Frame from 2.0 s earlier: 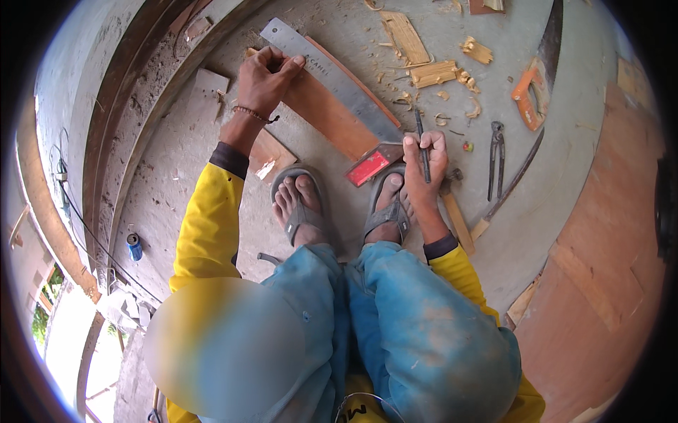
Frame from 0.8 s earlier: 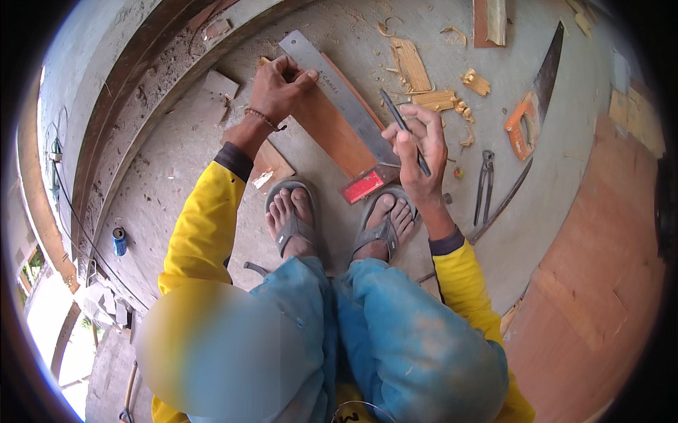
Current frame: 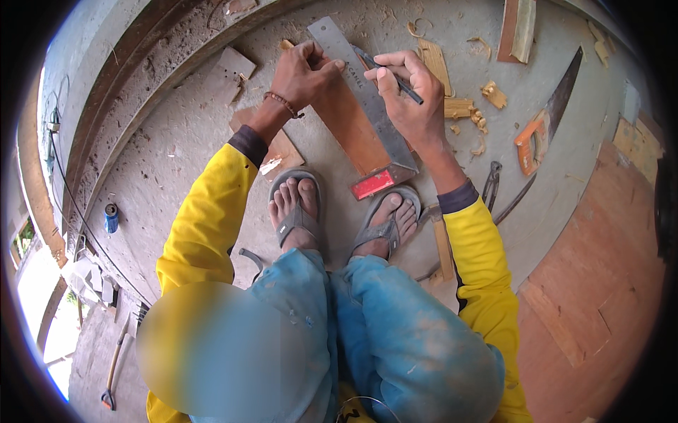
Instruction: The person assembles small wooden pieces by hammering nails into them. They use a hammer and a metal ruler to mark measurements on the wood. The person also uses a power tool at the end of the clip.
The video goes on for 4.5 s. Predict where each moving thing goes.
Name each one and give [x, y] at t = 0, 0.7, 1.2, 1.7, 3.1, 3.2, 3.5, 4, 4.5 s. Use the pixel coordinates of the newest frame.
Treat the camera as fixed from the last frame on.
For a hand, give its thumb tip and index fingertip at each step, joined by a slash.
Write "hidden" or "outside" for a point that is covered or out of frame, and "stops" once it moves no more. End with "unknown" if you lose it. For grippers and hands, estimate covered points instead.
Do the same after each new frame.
dark pencil: [388, 75] [445, 135] [439, 146] [390, 77] [405, 89] [406, 93] [424, 133] [446, 179] [403, 92]
right hand: [381, 69]/[381, 62] [429, 132]/[433, 122] [424, 145]/[423, 128] [383, 68]/[377, 59] [397, 77]/[397, 79] [399, 82]/[401, 85] [421, 123]/[427, 130] [440, 167]/[447, 172] [395, 90]/[395, 77]

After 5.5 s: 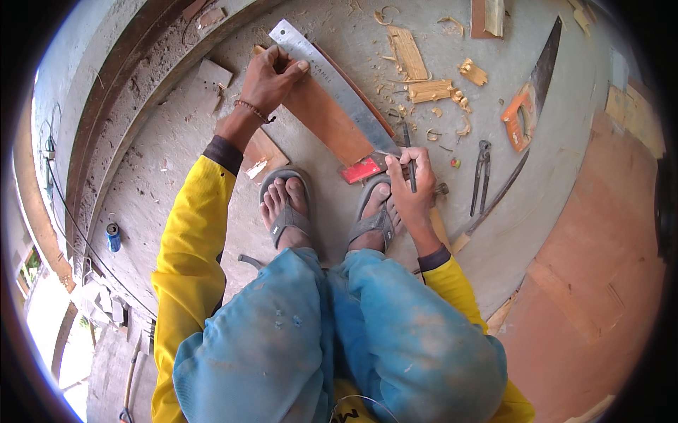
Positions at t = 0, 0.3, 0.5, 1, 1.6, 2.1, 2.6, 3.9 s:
small rectangular plywood piece: [328, 110] [315, 111] [301, 101] [284, 74] [306, 66] [320, 62] [326, 63] [280, 119]
metal try square with red handle: [349, 99] [420, 93] [467, 93] [445, 89] [441, 94] stops
dark pencil: [409, 157] [462, 169] [491, 165] [484, 156] [409, 118] [386, 103] [394, 104] [407, 109]
left hand: [305, 63]/[288, 69] [267, 93]/[266, 91] [245, 108]/[250, 103] [253, 124]/[258, 119] [289, 130]/[288, 109] [305, 133]/[302, 111] [311, 135]/[308, 110] [269, 130]/[283, 109]
right hand: [393, 158]/[403, 160] [449, 164]/[457, 176] [481, 157]/[484, 169] [472, 150]/[479, 149] [382, 123]/[382, 107] [347, 113]/[360, 92] [365, 111]/[371, 95] [365, 131]/[387, 118]

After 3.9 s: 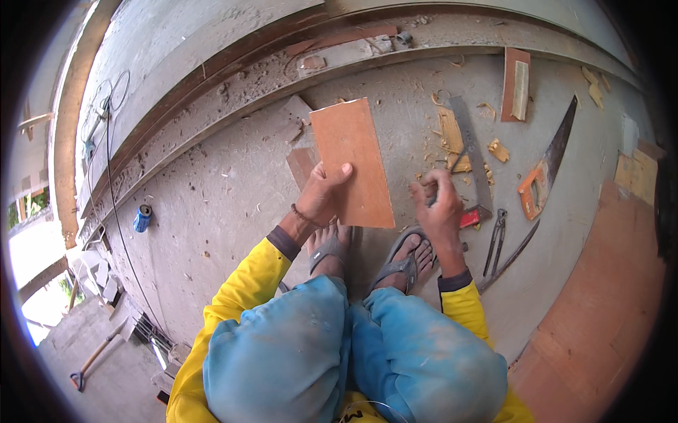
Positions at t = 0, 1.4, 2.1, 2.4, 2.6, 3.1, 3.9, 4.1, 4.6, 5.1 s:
small rectangular plywood piece: [353, 162] [94, 347] [44, 291] [48, 274] [67, 260] [104, 303] [51, 261] [34, 247] [37, 187] [115, 114]
dark pencil: [447, 174] [437, 376] hidden hidden hidden hidden hidden hidden hidden hidden
blue angle grinder: hidden [84, 153] [84, 153] [84, 153] [84, 153] [99, 145] hidden hidden hidden [73, 260]
left hand: [346, 167]/[354, 155] [96, 348]/[103, 343] [45, 294]/[51, 293] [49, 277]/[55, 277] [70, 266]/[75, 267] [108, 307]/[113, 310] [50, 266]/[54, 263] [32, 252]/[36, 245] [31, 189]/[38, 181] [110, 106]/[121, 104]
right hand: [413, 187]/[431, 180] [408, 389]/[411, 369] [94, 211]/[104, 207] [70, 185]/[70, 182] [80, 150]/[81, 154] [101, 139]/[103, 144] unknown

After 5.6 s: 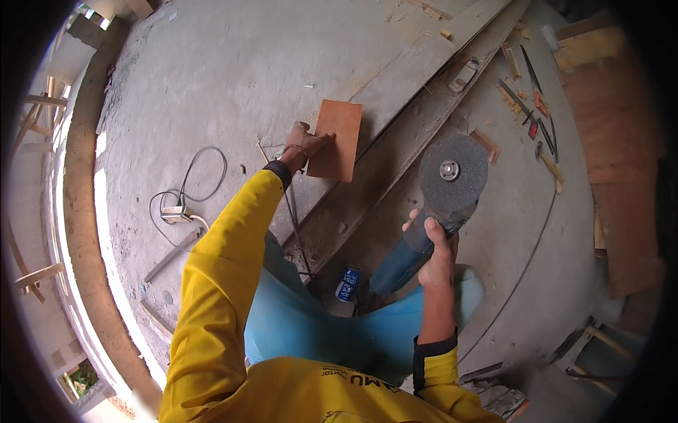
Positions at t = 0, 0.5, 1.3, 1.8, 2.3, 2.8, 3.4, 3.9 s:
small rectangular plywood piece: [335, 141] [328, 143] [347, 137] [352, 143] stops
blue angle grinder: [431, 220] [417, 207] [411, 226] [389, 231] stops
left hand: [330, 131]/[309, 127] [413, 246]/[391, 216] [349, 125]/[333, 131] [359, 136]/[340, 136] stops
right hand: [434, 216]/[426, 205] [447, 203]/[412, 200] [407, 213]/[413, 213] [381, 224]/[389, 222] stops

